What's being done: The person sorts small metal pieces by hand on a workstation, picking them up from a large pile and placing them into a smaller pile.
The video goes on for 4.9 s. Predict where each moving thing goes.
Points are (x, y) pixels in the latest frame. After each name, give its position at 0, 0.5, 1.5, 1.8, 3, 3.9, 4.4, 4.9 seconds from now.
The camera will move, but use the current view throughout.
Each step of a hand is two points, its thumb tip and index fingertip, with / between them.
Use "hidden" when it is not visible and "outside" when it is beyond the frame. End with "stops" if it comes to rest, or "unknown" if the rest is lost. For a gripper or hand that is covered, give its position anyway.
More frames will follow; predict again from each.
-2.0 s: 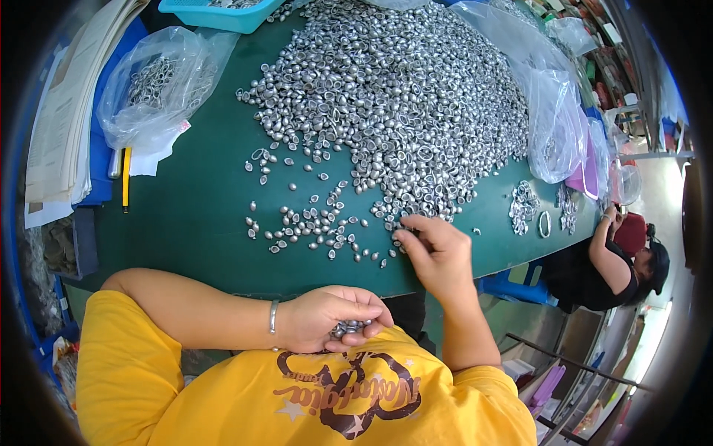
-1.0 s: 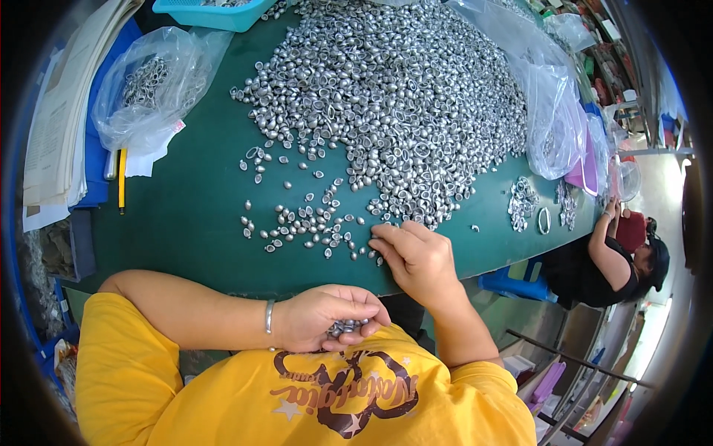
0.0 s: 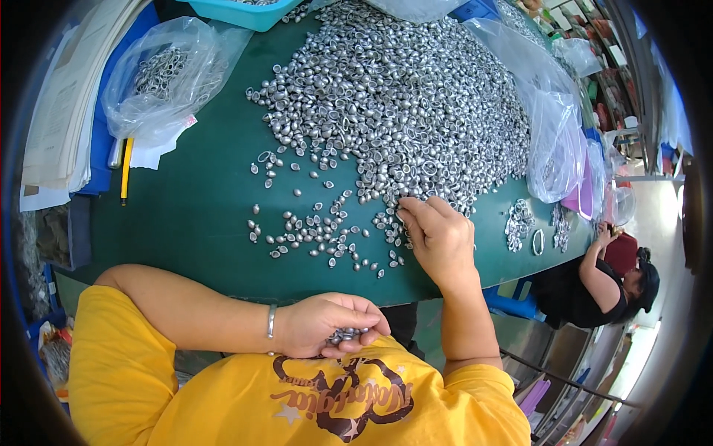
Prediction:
few small silver metal pieces: hidden (454, 227) (435, 215) (451, 208) (431, 226) (454, 210) (450, 234) (447, 256)
right hand: (407, 212)/(407, 202) (454, 206)/(446, 215) (409, 203)/(412, 199) (418, 201)/(418, 201) (412, 212)/(413, 204) (453, 176)/(440, 176) (459, 187)/(456, 185) (426, 237)/(426, 233)

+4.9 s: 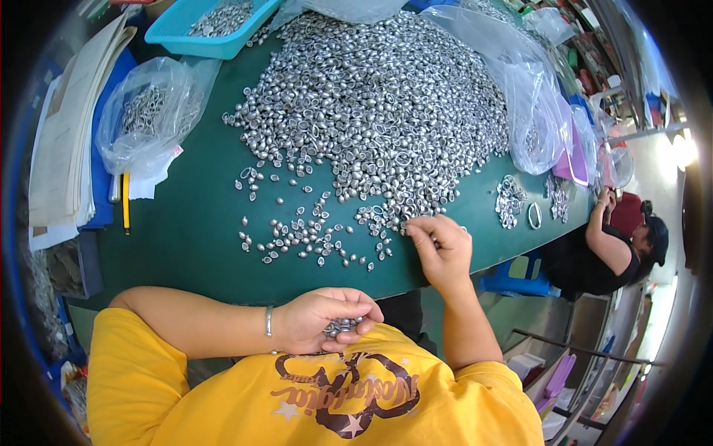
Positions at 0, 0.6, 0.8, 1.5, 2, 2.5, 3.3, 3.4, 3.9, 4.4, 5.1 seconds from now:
handful of small silver metal pieces: (342, 326) (339, 327) (335, 325) hidden hidden (334, 209) hidden hidden hidden hidden hidden
few small silver metal pieces: (436, 242) (436, 246) (503, 253) hidden hidden hidden hidden hidden hidden hidden hidden
left hand: (366, 305)/(377, 319) (362, 308)/(374, 321) (352, 303)/(364, 317) (336, 265)/(351, 279) (389, 247)/(408, 271) (337, 168)/(355, 164) (338, 19)/(344, 17) (309, 100)/(315, 91) (347, 262)/(352, 252) (346, 246)/(351, 240) (372, 216)/(371, 215)
right hand: (412, 226)/(412, 223) (418, 235)/(419, 229) (514, 232)/(505, 245) (332, 315)/(340, 303) (432, 255)/(436, 241) (418, 248)/(425, 239) (433, 243)/(440, 239) (430, 244)/(437, 239) (449, 240)/(447, 235) (411, 228)/(413, 226) (407, 237)/(407, 229)

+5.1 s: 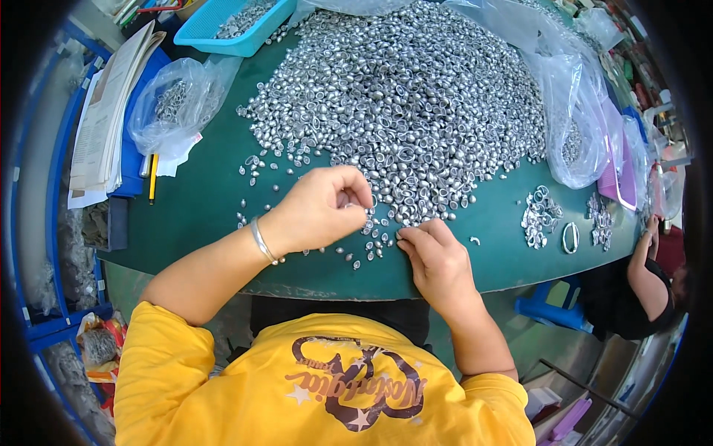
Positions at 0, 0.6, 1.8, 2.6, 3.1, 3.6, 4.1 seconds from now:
left hand: (367, 212)/(367, 210) (383, 217)/(385, 212) (390, 208)/(393, 205) (368, 192)/(373, 188) (378, 210)/(381, 200) (364, 195)/(367, 191) (350, 259)/(347, 250)
right hand: (409, 240)/(409, 231) (412, 218)/(414, 208) (438, 236)/(441, 234) (434, 235)/(437, 227) (429, 232)/(430, 223) (433, 234)/(433, 227) (435, 237)/(437, 235)

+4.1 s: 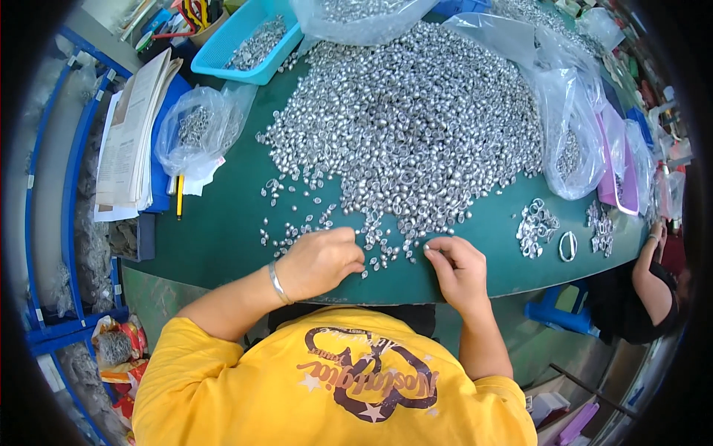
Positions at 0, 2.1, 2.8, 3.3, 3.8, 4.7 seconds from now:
bunch of small silver metal pieces: hidden (484, 238) (455, 214) hidden hidden (459, 202)
few small silver metal pieces: hidden hidden (335, 209) (351, 200) (367, 192) hidden
left hand: (359, 269)/(356, 262) (375, 214)/(374, 209) (336, 196)/(339, 198) (400, 197)/(403, 190) (386, 194)/(391, 191) (355, 197)/(359, 197)
right hand: (434, 250)/(435, 249) (492, 222)/(489, 232) (438, 209)/(439, 210) (421, 217)/(418, 213) (433, 184)/(436, 185) (433, 191)/(433, 193)

